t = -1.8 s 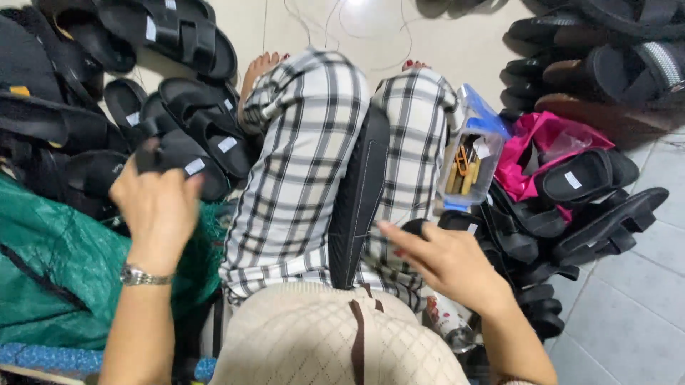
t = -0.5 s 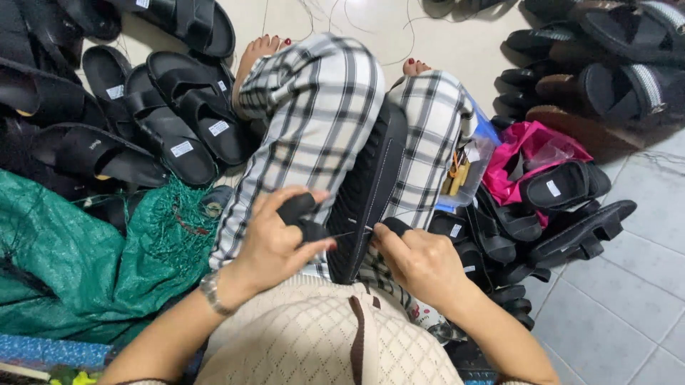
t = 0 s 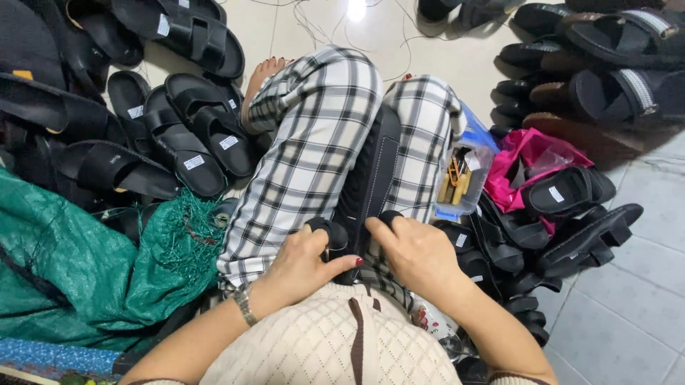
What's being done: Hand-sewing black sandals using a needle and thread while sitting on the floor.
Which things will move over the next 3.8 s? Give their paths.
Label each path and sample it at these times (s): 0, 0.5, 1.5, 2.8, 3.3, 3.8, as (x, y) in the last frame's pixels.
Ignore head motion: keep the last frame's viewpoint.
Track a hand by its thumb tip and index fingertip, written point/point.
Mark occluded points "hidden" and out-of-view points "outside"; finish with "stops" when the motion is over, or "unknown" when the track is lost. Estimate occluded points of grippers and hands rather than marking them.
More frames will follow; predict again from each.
wooden-handled sewing awl: (387, 233) (388, 237) (404, 253) (422, 256) (437, 208) (400, 239)
sewing thread: (349, 227) (352, 230) (364, 240) (371, 236) (369, 225) (347, 232)
left hand: (353, 262)/(341, 245) (346, 246)/(347, 234) (372, 276)/(351, 194) (341, 283)/(338, 286) (323, 268)/(297, 276) (336, 253)/(344, 171)
right hand: (389, 243)/(374, 221) (387, 240)/(370, 223) (382, 252)/(380, 248) (398, 254)/(397, 256) (417, 204)/(423, 189) (402, 249)/(378, 224)

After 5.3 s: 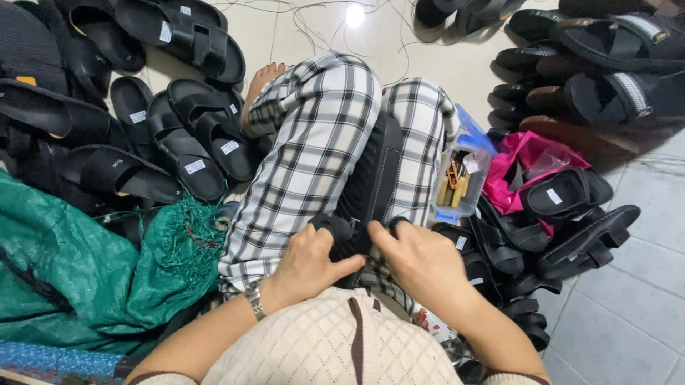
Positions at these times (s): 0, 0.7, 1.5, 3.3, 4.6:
wooden-handled sewing awl: (390, 237) (412, 245) (419, 247) (398, 232) (389, 223)
sewing thread: (351, 225) (369, 223) (366, 228) (335, 224) (339, 222)
left hand: (367, 262)/(337, 243) (353, 260)/(343, 209) (335, 273)/(317, 270) (206, 173)/(175, 145) (345, 257)/(359, 171)
right hand: (390, 243)/(374, 223) (402, 245)/(395, 235) (397, 239)/(395, 232) (406, 242)/(383, 211) (388, 235)/(375, 211)

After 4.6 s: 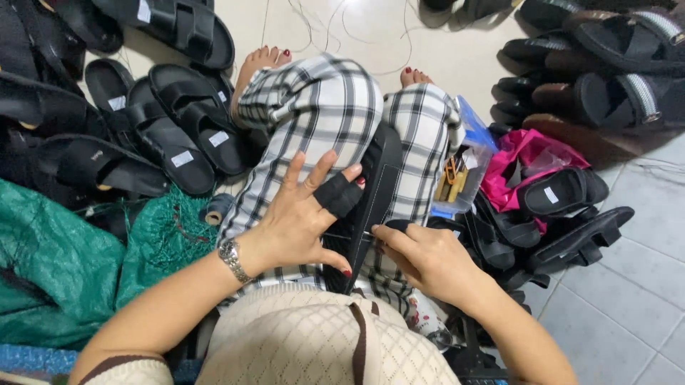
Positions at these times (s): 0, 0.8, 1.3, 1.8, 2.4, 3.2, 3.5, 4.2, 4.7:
wooden-handled sewing awl: (392, 241) (395, 243) (391, 237) (387, 233) (422, 253) (401, 269) (398, 259) (430, 254) (444, 209)
sewing thread: (340, 237) (339, 236) (339, 236) (343, 226) (364, 239) (370, 235) (373, 236) (368, 240) (367, 226)
left hand: (345, 272)/(362, 186) (344, 270)/(361, 182) (338, 256)/(322, 223) (350, 253)/(336, 238) (359, 272)/(347, 210) (347, 245)/(341, 220) (333, 234)/(324, 232) (335, 278)/(343, 274) (307, 274)/(289, 285)
right hand: (391, 252)/(378, 228) (405, 259)/(376, 227) (383, 242)/(374, 228) (383, 238)/(374, 227) (387, 261)/(391, 261) (406, 256)/(399, 242) (401, 242)/(394, 232) (399, 254)/(394, 262) (420, 206)/(426, 197)

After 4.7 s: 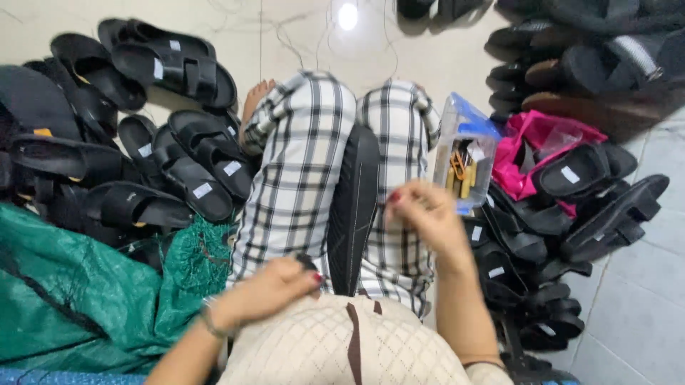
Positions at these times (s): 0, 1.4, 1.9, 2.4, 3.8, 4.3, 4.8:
wooden-handled sewing awl: (422, 203) (380, 237) (374, 237) (372, 231) (392, 249) (488, 228) (407, 233)
sewing thread: (353, 230) (326, 240) (328, 241) (335, 228) (364, 228) (352, 227) (358, 236)
left hand: (304, 284)/(290, 298) (335, 268)/(336, 186) (327, 259)/(312, 231) (346, 267)/(337, 250) (342, 258)/(328, 214) (222, 216)/(210, 217) (334, 251)/(310, 262)
right hand: (399, 204)/(403, 194) (393, 250)/(361, 222) (369, 244)/(358, 224) (365, 234)/(363, 227) (396, 248)/(388, 239) (475, 214)/(467, 187) (387, 233)/(382, 242)

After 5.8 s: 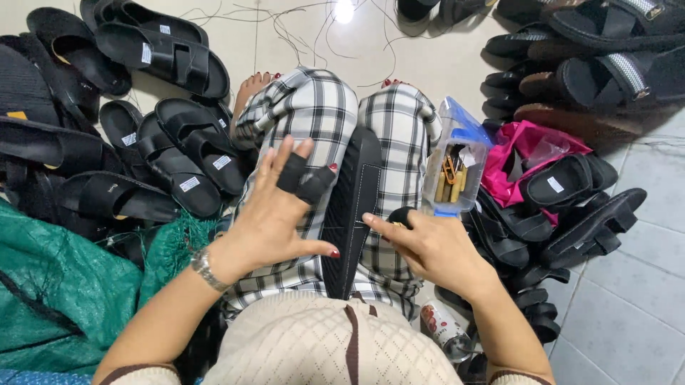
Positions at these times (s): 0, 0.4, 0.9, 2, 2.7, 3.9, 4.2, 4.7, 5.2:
black sandal with white stitching: (351, 212) (346, 212) (346, 213) (351, 205) (346, 194) (371, 199) (373, 195) (358, 195) (357, 197)
wooden-handled sewing awl: (390, 230) (388, 232) (377, 224) (383, 213) (428, 245) (430, 220) (423, 210) (395, 211) (594, 205)
sewing thread: (338, 228) (332, 228) hidden (346, 199) (372, 211) (385, 212) (386, 206) (368, 201) (364, 199)
left hand: (331, 252)/(329, 167) (338, 257)/(346, 175) (336, 256)/(337, 177) (333, 220)/(339, 206) (344, 229)/(318, 205) (361, 246)/(346, 209) (363, 244)/(346, 208) (349, 231)/(340, 185) (192, 164)/(184, 174)
right hand: (394, 236)/(366, 220) (392, 240)/(361, 219) (371, 228)/(363, 219) (373, 215)/(371, 202) (423, 252)/(414, 213) (431, 231)/(415, 217) (422, 211)/(412, 193) (390, 214)/(386, 199) (589, 194)/(601, 188)

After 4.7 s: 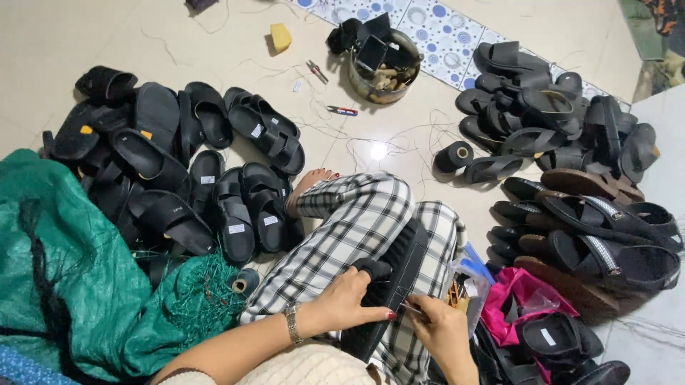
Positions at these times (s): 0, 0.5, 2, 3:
wooden-handled sewing awl: (420, 312) (591, 360) (425, 288) (432, 290)
sewing thread: (400, 294) (395, 294) (376, 297) (381, 283)
left hand: (385, 312)/(383, 272) (268, 222)/(257, 228) (367, 334)/(338, 327) (238, 193)/(228, 195)
right hand: (414, 314)/(413, 299) (586, 348)/(595, 344) (404, 276)/(433, 253) (409, 278)/(421, 256)

